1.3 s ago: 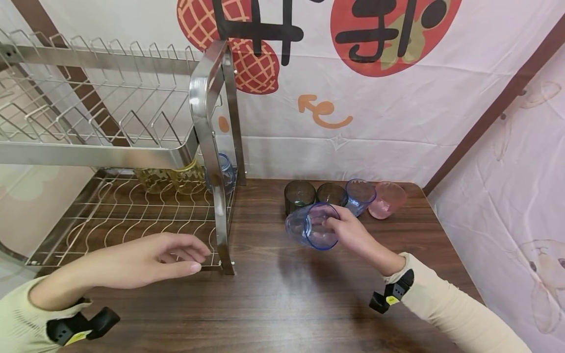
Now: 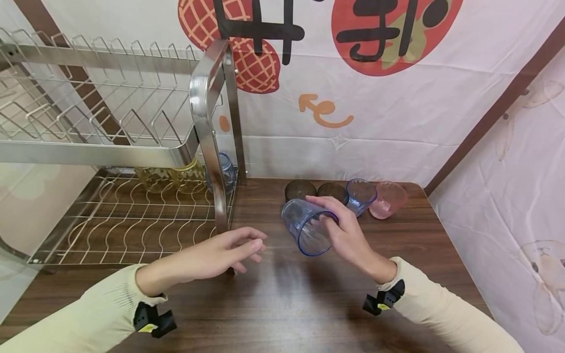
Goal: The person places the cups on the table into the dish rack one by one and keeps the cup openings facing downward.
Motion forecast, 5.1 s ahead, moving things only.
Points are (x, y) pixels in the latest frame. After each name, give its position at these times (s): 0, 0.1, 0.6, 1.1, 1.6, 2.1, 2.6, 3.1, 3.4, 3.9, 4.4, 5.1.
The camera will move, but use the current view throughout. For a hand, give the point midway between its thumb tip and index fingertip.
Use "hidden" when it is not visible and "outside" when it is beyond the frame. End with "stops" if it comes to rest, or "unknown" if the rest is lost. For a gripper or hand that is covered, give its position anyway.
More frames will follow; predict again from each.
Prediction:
large clear blue cup: (308, 227) (308, 227) (305, 226) (299, 229) (292, 228) (286, 226) (284, 227) (279, 228) (279, 229) (277, 230) (276, 233) (262, 243)
left hand: (253, 241) (257, 237) (271, 218) (278, 216) (283, 213) (280, 211) (279, 213) (275, 213) (274, 214) (274, 216) (274, 224) (261, 235)
right hand: (303, 207) (303, 207) (304, 208) (297, 211) (293, 214) (289, 223) (291, 227) (308, 207) (318, 197) (338, 182) (348, 170) (370, 162)

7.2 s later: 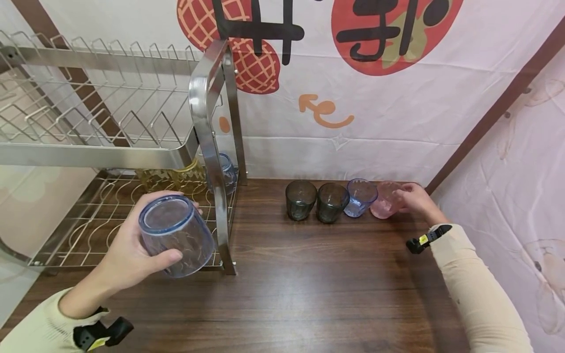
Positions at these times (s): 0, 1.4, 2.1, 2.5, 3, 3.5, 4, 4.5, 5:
large clear blue cup: (177, 235) (111, 192) (103, 184) (101, 182) (109, 180) (113, 180) (118, 179) stops
left hand: (173, 223) (101, 172) (99, 168) (97, 163) (103, 163) (102, 163) (110, 159) (107, 162) (106, 164)
right hand: (386, 189) (378, 203) stops

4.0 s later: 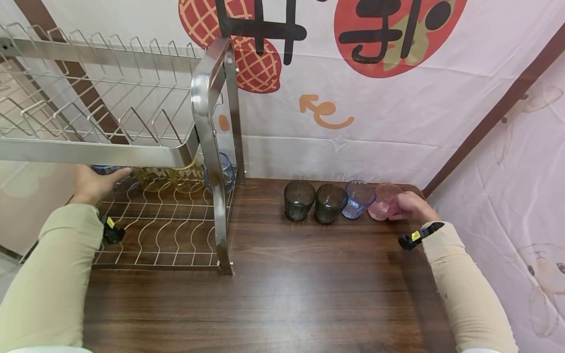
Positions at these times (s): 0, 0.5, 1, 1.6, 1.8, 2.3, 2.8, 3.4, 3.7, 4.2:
pink translucent cup: (385, 201) (385, 201) (385, 201) (385, 201) (386, 201) (390, 201) (398, 198) (403, 192) (403, 189) (407, 187)
left hand: (106, 156) (103, 158) (103, 160) (91, 152) (83, 151) (83, 151) (74, 158) (93, 181) (103, 188) (118, 202)
right hand: (376, 204) (378, 203) (376, 203) (378, 204) (377, 204) (381, 203) (391, 199) (396, 192) (395, 188) (400, 183)

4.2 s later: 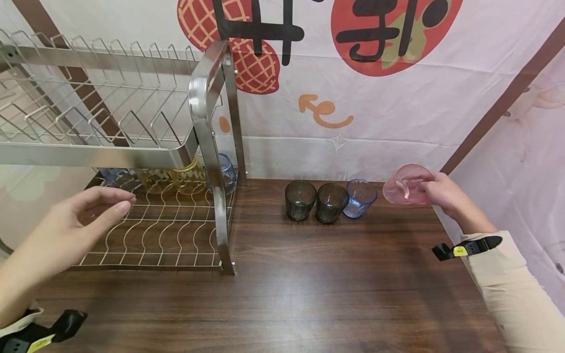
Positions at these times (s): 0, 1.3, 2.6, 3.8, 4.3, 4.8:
pink translucent cup: (408, 185) (382, 198) (341, 215) (299, 229) (295, 230) (292, 231)
left hand: (121, 203) (209, 242) (271, 223) (290, 204) (292, 212) (288, 215)
right hand: (401, 182) (373, 185) (335, 195) (302, 212) (296, 222) (286, 235)

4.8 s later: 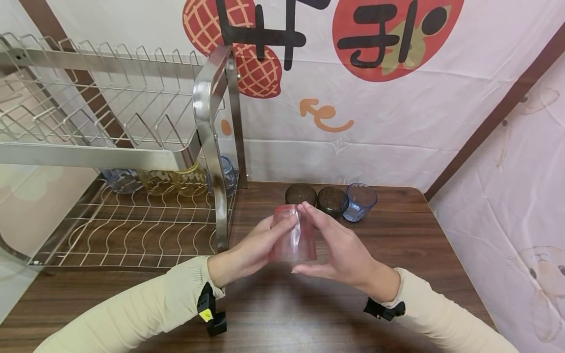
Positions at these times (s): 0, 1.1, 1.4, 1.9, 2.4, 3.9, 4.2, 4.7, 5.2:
pink translucent cup: (292, 233) (283, 238) (280, 239) (276, 242) (273, 243) (224, 254) (205, 251) (173, 237) (171, 217)
left hand: (289, 217) (280, 220) (280, 223) (278, 229) (274, 232) (224, 242) (206, 238) (175, 223) (168, 205)
right hand: (287, 237) (328, 203) (337, 193) (348, 180) (356, 177) (358, 191) (358, 193) (350, 200) (349, 201)

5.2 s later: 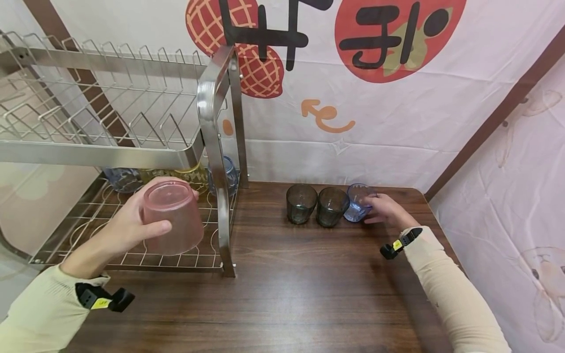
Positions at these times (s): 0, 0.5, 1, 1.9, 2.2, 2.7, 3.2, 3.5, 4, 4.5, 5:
pink translucent cup: (173, 217) (179, 208) (188, 203) (200, 201) (205, 202) stops
left hand: (170, 204) (173, 194) (182, 191) (196, 193) (201, 195) (204, 195) (204, 195) (203, 197) (203, 197) (203, 197) (200, 191)

